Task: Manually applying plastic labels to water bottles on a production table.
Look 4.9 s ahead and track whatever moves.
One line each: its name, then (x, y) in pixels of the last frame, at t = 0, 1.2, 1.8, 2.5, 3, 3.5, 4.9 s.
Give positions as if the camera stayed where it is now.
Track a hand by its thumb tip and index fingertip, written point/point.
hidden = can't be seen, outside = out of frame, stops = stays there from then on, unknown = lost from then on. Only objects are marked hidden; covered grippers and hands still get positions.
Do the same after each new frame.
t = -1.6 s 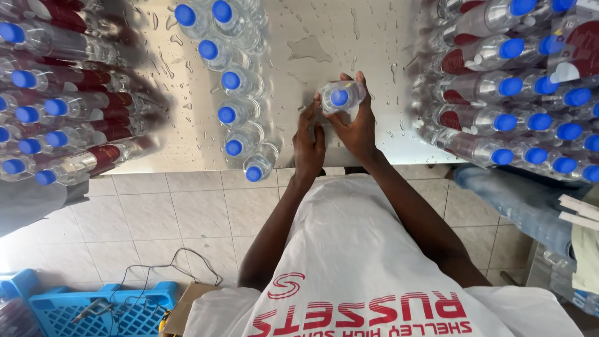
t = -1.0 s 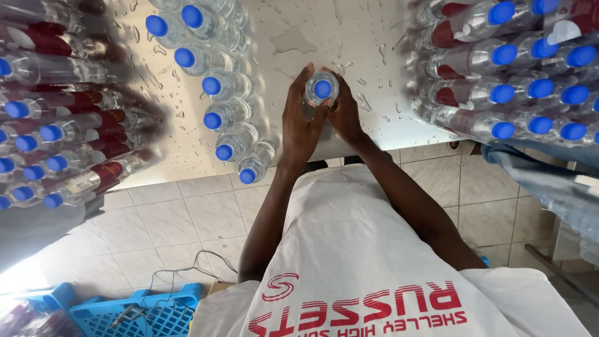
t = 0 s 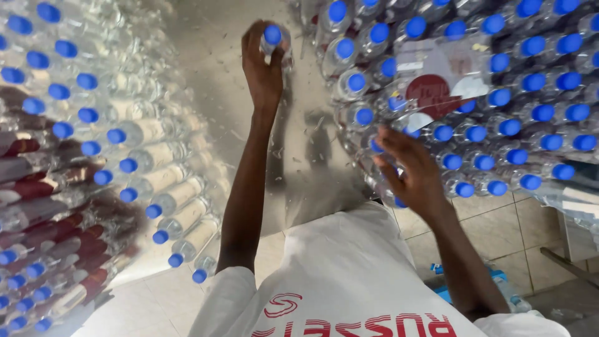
clear water bottle with blue cap: (145, 131) (145, 131) (145, 131) (183, 156) (253, 194) stops
maroon and clear plastic label sleeve: (440, 80) (330, 122) (169, 282) (189, 255) (212, 188) (240, 175) (274, 188)
left hand: (279, 48)/(268, 23) (307, 241)/(277, 183) (131, 330)/(132, 325) (149, 312)/(149, 297) (190, 215)/(179, 192) (232, 211)/(202, 186) (224, 210)/(224, 199)
right hand: (377, 161)/(378, 141) (329, 167)/(329, 174) (180, 182)/(175, 158) (189, 168)/(174, 145) (248, 221)/(247, 180) (233, 210)/(227, 196) (284, 199)/(264, 185)

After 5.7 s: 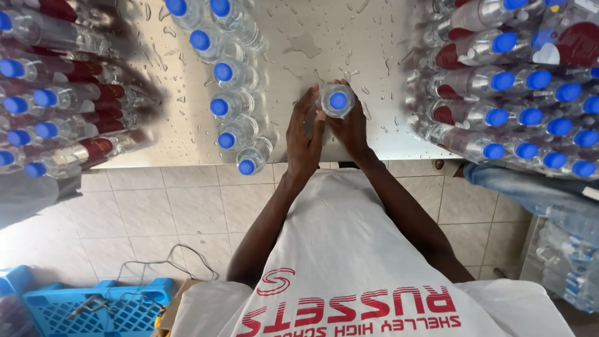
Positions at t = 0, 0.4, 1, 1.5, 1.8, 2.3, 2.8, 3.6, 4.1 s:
clear water bottle with blue cap: (337, 101) (335, 103) outside outside outside hidden hidden hidden hidden
clear water bottle with blue cap: (236, 22) (236, 22) (236, 22) (236, 22) (236, 22) (236, 22) (235, 19) (336, 113) (342, 116)
maroon and clear plastic label sleeve: (337, 105) (333, 109) outside outside outside hidden hidden hidden hidden
maroon and clear plastic label sleeve: (571, 36) (571, 36) (571, 36) (575, 21) outside (380, 157) (317, 175) (285, 103) (354, 102)
left hand: (318, 114)/(317, 92) (348, 109)/(343, 87) outside outside (507, 72)/(519, 51) (360, 165)/(363, 105) (290, 199)/(288, 177) (283, 116)/(267, 96) (332, 159)/(321, 89)
right hand: (319, 110)/(342, 80) (323, 108)/(338, 81) (588, 84)/(591, 50) outside outside (360, 158)/(345, 139) (220, 58)/(208, 6) (329, 144)/(352, 85) (361, 115)/(371, 101)

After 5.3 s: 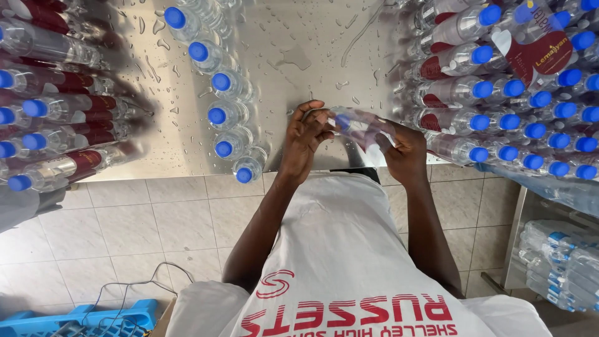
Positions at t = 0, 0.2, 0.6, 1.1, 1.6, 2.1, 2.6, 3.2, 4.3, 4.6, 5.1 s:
clear water bottle with blue cap: (340, 124) (340, 124) (340, 121) (340, 121) (345, 112) (441, 1) hidden hidden hidden hidden hidden
clear water bottle with blue cap: (234, 88) (234, 88) (234, 88) (234, 88) (234, 88) (234, 88) (234, 88) (228, 91) (312, 130) stops
maroon and clear plastic label sleeve: (360, 129) (351, 126) (342, 125) (338, 124) (344, 117) (437, 11) hidden hidden hidden hidden hidden
maroon and clear plastic label sleeve: (535, 45) (535, 45) (535, 45) (535, 45) (535, 45) (537, 33) (458, 41) (238, 167) (310, 150) (324, 151) (321, 132)
left hand: (320, 118)/(320, 104) (313, 130)/(319, 116) (319, 145)/(321, 121) (347, 127)/(341, 103) (361, 116)/(357, 98) (445, 6)/outside (416, 78)/(418, 30) (243, 170)/(232, 159) (238, 167)/(280, 122) (289, 140)/(298, 130) (294, 143)/(293, 124)
right hand: (378, 134)/(371, 120) (371, 132)/(359, 114) (321, 142)/(348, 103) (316, 128)/(342, 101) (355, 98)/(346, 93) (514, 62)/(541, 31) (459, 59)/(451, 63) (236, 117)/(221, 76) (326, 145)/(328, 133) (332, 146)/(329, 137) (330, 132)/(320, 116)

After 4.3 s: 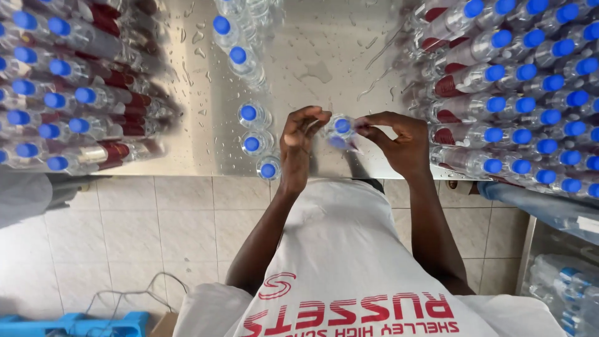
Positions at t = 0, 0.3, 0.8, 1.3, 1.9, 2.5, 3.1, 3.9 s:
clear water bottle with blue cap: (340, 127) (340, 127) (340, 127) (340, 126) (336, 126) (415, 76) (436, 54) (437, 53)
maroon and clear plastic label sleeve: (343, 137) (352, 142) (349, 127) (342, 128) (335, 131) (413, 83) (430, 62) (431, 60)
left hand: (281, 141)/(318, 108) (321, 129)/(328, 122) (324, 134)/(324, 117) (320, 145)/(317, 124) (346, 134)/(338, 109) (426, 76)/(422, 60) (443, 73)/(426, 41) (434, 72)/(425, 42)
right hand: (357, 133)/(360, 121) (363, 135)/(360, 125) (357, 127)/(350, 111) (320, 138)/(350, 107) (330, 136)/(340, 115) (398, 170)/(401, 150) (401, 194)/(391, 181) (402, 202)/(393, 190)

